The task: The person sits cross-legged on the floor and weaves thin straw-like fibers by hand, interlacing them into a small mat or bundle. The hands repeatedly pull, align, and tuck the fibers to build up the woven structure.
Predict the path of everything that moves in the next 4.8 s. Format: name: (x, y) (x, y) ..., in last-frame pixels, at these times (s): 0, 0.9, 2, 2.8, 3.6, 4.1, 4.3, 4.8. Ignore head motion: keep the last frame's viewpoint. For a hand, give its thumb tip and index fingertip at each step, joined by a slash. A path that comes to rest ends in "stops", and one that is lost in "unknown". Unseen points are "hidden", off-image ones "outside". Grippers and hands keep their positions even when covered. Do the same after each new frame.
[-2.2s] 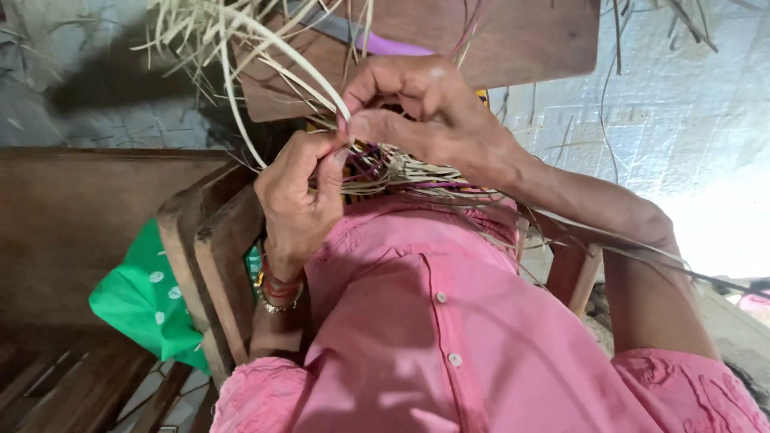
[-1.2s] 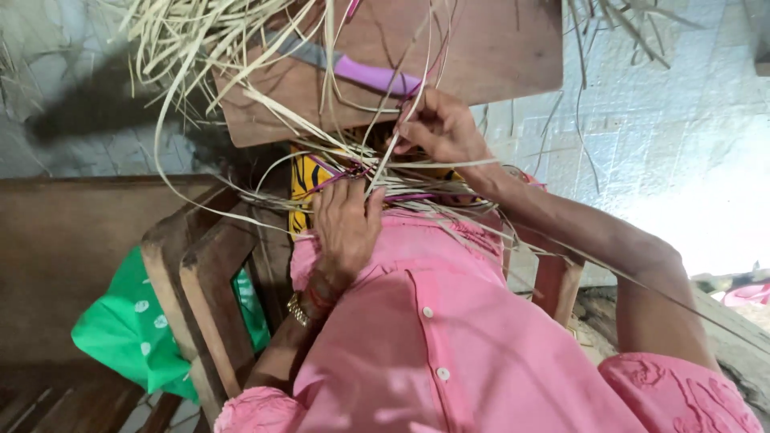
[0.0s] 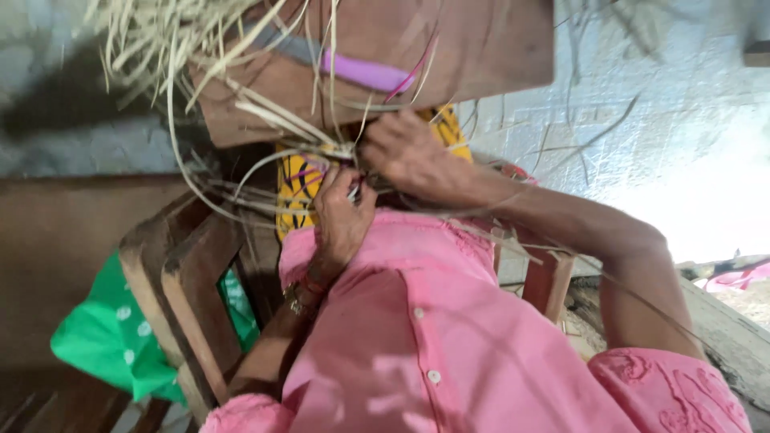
woven straw piece with cream and purple strands: (359, 172) (361, 168) (360, 170) (372, 173) (375, 169) (375, 168) (369, 168) (368, 169)
left hand: (364, 183)/(361, 180) (362, 177)/(361, 176) (359, 179)/(362, 176) (367, 175)/(370, 172) (361, 169)/(364, 162) (370, 178)/(363, 160) (362, 172)/(359, 166) (367, 166)/(368, 166)
right hand: (360, 159)/(368, 156) (373, 154)/(375, 155) (366, 170)/(372, 162) (384, 174)/(389, 182) (388, 169)/(392, 163) (368, 159)/(373, 168) (373, 161)/(364, 150) (378, 158)/(378, 154)

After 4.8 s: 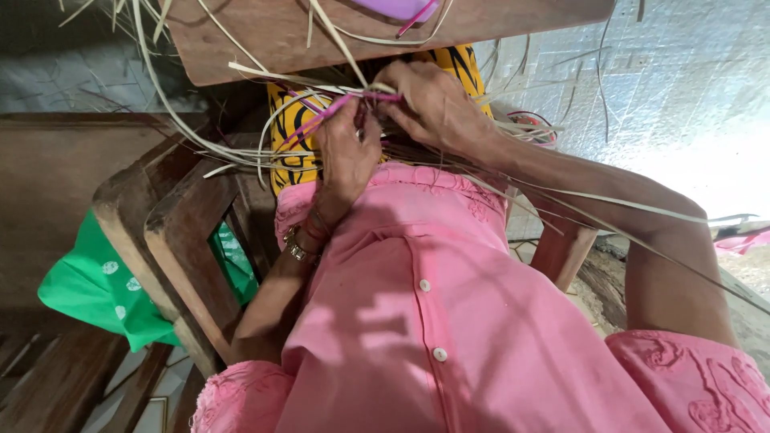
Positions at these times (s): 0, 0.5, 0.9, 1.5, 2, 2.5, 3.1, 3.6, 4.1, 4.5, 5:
woven straw piece with cream and purple strands: (373, 118) (379, 116) (379, 121) (385, 120) (390, 114) (385, 120) (388, 123) (394, 121) (389, 129) stops
left hand: (371, 114)/(372, 114) (370, 117)/(371, 106) (366, 114)/(372, 112) (373, 114)/(368, 113) (383, 114)/(376, 113) (370, 119)/(374, 98) (384, 116)/(384, 118) (388, 117)/(380, 96) (379, 108)/(386, 114) (373, 109)/(376, 109) (229, 74)/(238, 72)
right hand: (385, 106)/(386, 100) (387, 105)/(390, 102) (390, 138)/(392, 125) (402, 121)/(410, 110) (386, 97)/(396, 108) (386, 108)/(395, 107) (407, 117)/(412, 106) (403, 102)/(421, 106) (410, 121)/(407, 114) (392, 141)/(396, 139) (395, 144)/(407, 149)

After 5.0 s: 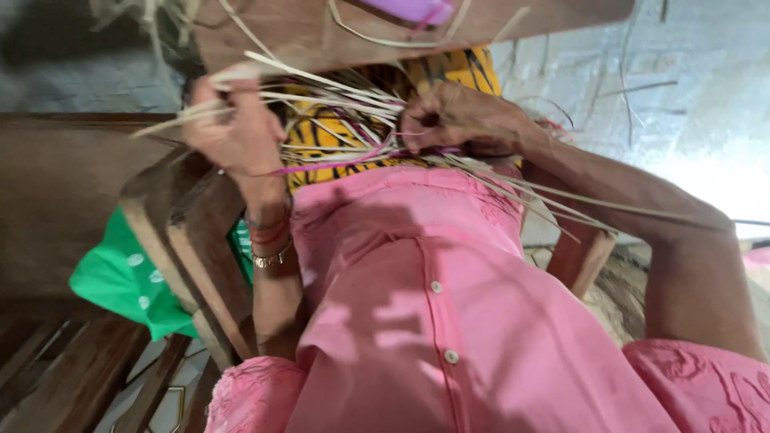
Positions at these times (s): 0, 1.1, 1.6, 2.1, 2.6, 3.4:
woven straw piece with cream and purple strands: (395, 132) (371, 139) (374, 142) (368, 151) (390, 142) (428, 133)
left hand: (245, 76)/(254, 74) (173, 76)/(154, 69) (153, 84)/(149, 88) (290, 165)/(290, 161) (345, 145)/(353, 141) (318, 143)/(325, 144)
right hand: (405, 145)/(416, 150) (399, 158)/(415, 150) (418, 200)/(376, 177) (389, 167)/(365, 139) (360, 266)/(346, 267) outside

